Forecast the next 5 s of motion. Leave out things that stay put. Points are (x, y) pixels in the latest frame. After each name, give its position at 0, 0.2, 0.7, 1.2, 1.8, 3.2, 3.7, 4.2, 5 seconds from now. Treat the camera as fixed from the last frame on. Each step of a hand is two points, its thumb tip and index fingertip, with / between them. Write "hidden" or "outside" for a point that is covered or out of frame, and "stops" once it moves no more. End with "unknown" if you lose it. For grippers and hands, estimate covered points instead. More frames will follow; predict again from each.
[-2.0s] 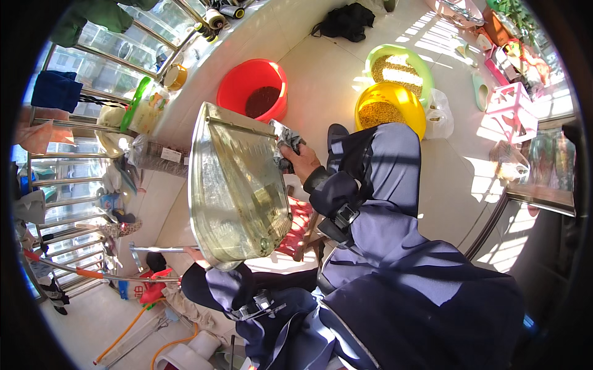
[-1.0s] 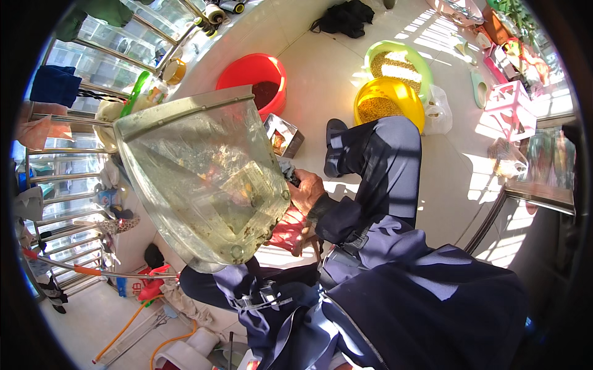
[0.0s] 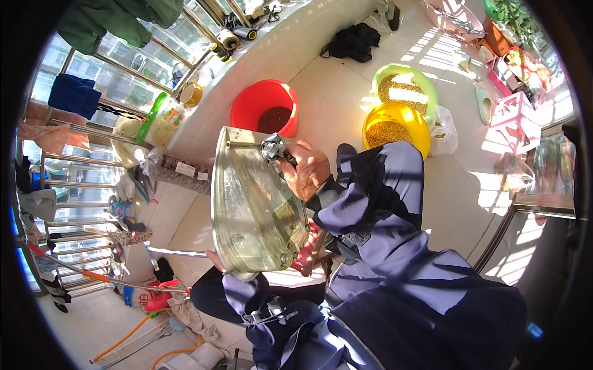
shiny metal long-handled dustpan: (255, 205) (254, 208) (260, 203) (237, 201) (232, 199) (216, 202) (207, 205) (213, 202) (199, 204)
crumpled gray cleaning rag: (273, 148) (245, 148) (263, 128) (272, 190) (285, 193) (286, 211) (281, 224) (273, 232) (284, 222)
left hand: (227, 261)/(230, 256) (211, 243)/(215, 235) (218, 239)/(220, 234) (240, 276)/(239, 276) (238, 280)/(239, 282) (235, 277)/(237, 283) (231, 278)/(235, 284) (221, 278)/(228, 282) (200, 276)/(210, 280)
right hand: (276, 161)/(277, 146) (266, 162)/(264, 144) (275, 142)/(275, 127) (281, 199)/(279, 188) (288, 208)/(287, 195) (289, 224)/(288, 213) (283, 235)/(286, 225) (273, 241)/(275, 240) (282, 232)/(281, 227)

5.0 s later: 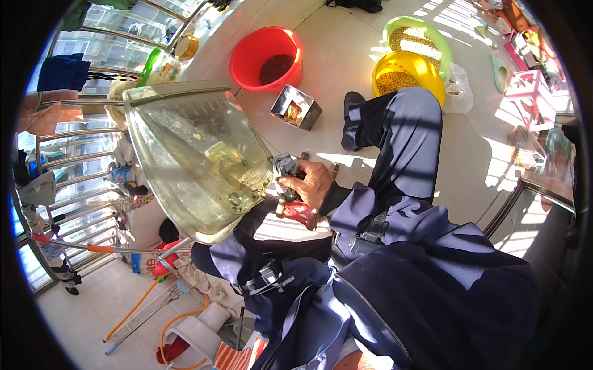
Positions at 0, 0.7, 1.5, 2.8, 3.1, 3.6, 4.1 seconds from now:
shiny metal long-handled dustpan: (197, 157) (234, 177) (268, 195) (276, 195) (274, 192) (287, 197) (287, 194)
crumpled gray cleaning rag: (287, 170) (315, 158) (336, 137) (306, 171) (296, 170) (290, 175) (281, 182)
left hand: (200, 234)/(212, 237) (165, 245)/(181, 243) (209, 230)/(223, 235) (248, 220)/(257, 215) (251, 228)/(258, 225) stops
right hand: (284, 181)/(284, 176) (314, 161)/(308, 157) (331, 144)/(333, 140) (316, 176)/(319, 167) (304, 172)/(304, 166) (296, 171)/(299, 170) (287, 187)/(288, 184)

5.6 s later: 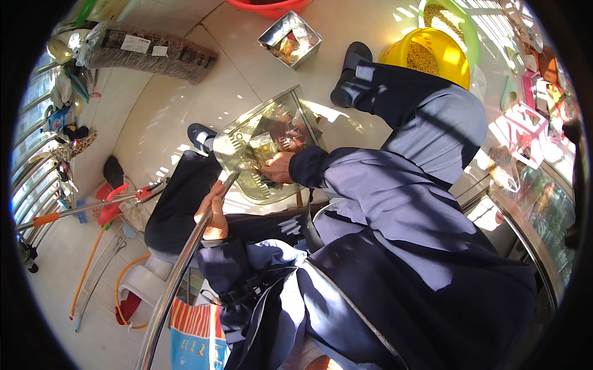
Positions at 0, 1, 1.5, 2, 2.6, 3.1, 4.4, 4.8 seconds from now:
shiny metal long-handled dustpan: (269, 145) (271, 146) (271, 144) (272, 141) (272, 132) (270, 130) (271, 133) (266, 142)
crumpled gray cleaning rag: (260, 170) (251, 171) (245, 153) (246, 157) (239, 140) hidden (247, 155) (249, 144)
right hand: (274, 176)/(273, 173) (259, 176)/(257, 169) (254, 165)/(254, 159) (253, 166)/(258, 163) (248, 163)/(241, 141) (247, 167)/(246, 164) (255, 163)/(256, 161) (261, 149)/(254, 135)

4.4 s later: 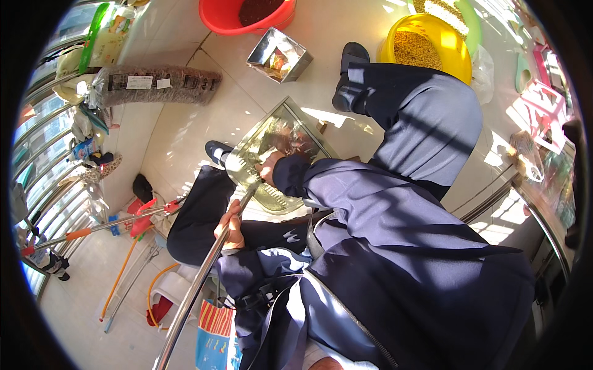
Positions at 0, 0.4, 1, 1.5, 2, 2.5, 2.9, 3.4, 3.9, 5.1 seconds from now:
shiny metal long-handled dustpan: (276, 146) (272, 155) (270, 160) (273, 159) (274, 159) (272, 160) (272, 161) (273, 162) (270, 161) (270, 155)
crumpled gray cleaning rag: (258, 167) (259, 157) (263, 147) (267, 141) (268, 140) (273, 135) (280, 125) (280, 125) (282, 117) (272, 120)
left hand: (234, 215)/(235, 207) (233, 214)/(237, 206) (236, 211)/(239, 204) (236, 210)/(239, 202) (237, 210)/(241, 202) (237, 208)/(241, 199) (237, 208)/(242, 198) (238, 208)/(242, 198) (239, 209)/(243, 199) (247, 204)/(250, 198)
right hand: (266, 174)/(268, 172) (270, 161)/(263, 148) (275, 150)/(263, 136) (279, 143)/(265, 130) (278, 139)/(264, 130) (285, 139)/(276, 128) (293, 131)/(284, 117) (293, 129)/(284, 113) (293, 126)/(285, 105) (278, 126)/(278, 118)

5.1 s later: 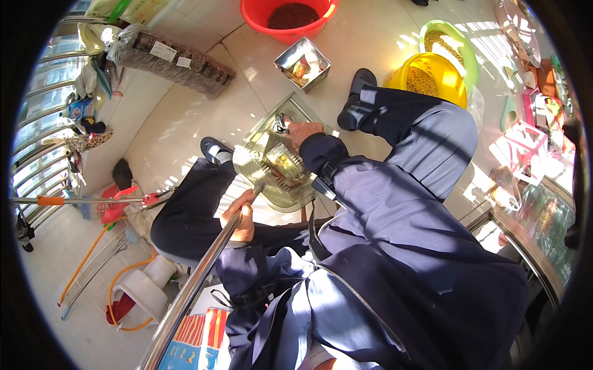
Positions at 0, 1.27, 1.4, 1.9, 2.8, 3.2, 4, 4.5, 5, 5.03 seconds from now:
shiny metal long-handled dustpan: (281, 154) (284, 153) (284, 152) (287, 144) (287, 150) stops
crumpled gray cleaning rag: (281, 125) (268, 140) (269, 135) (262, 145) (297, 147) (302, 144) (297, 142) (295, 152) stops
left hand: (249, 200)/(251, 195) (250, 201)/(255, 194) (251, 201)/(255, 195) (256, 202)/(259, 194) (253, 198)/(259, 190) (256, 194)/(260, 186) (276, 201)/(277, 200) (270, 201)/(274, 202) (271, 198)/(274, 208) (271, 199)/(274, 208)
right hand: (286, 132)/(286, 125) (280, 142)/(269, 135) (281, 140)/(273, 133) (276, 145)/(264, 136) (309, 151)/(303, 145) (313, 147)/(310, 138) (310, 149)/(305, 135) (307, 154)/(308, 152) (304, 144)/(305, 145) (304, 142)/(305, 143)

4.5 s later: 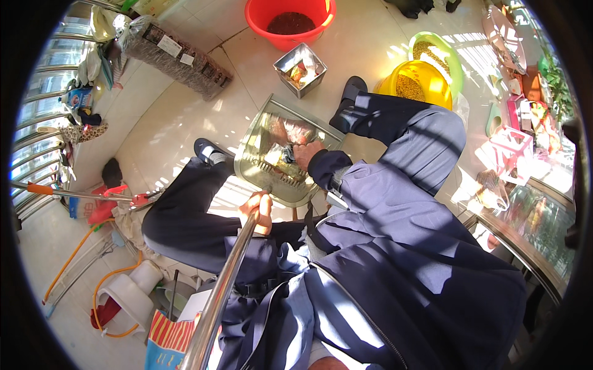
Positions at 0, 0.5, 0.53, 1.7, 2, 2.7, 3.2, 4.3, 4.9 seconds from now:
crumpled gray cleaning rag: (288, 154) (287, 153) (288, 150) (290, 139) (286, 137) (287, 158) (277, 161) (281, 165) (291, 171)
right hand: (300, 156)/(301, 154) (297, 146)/(299, 147) (297, 144)/(299, 145) (297, 144)/(299, 138) (298, 141)/(297, 138) (293, 153)/(294, 153) (286, 160)/(285, 159) (291, 161)/(289, 158) (301, 165)/(302, 164)

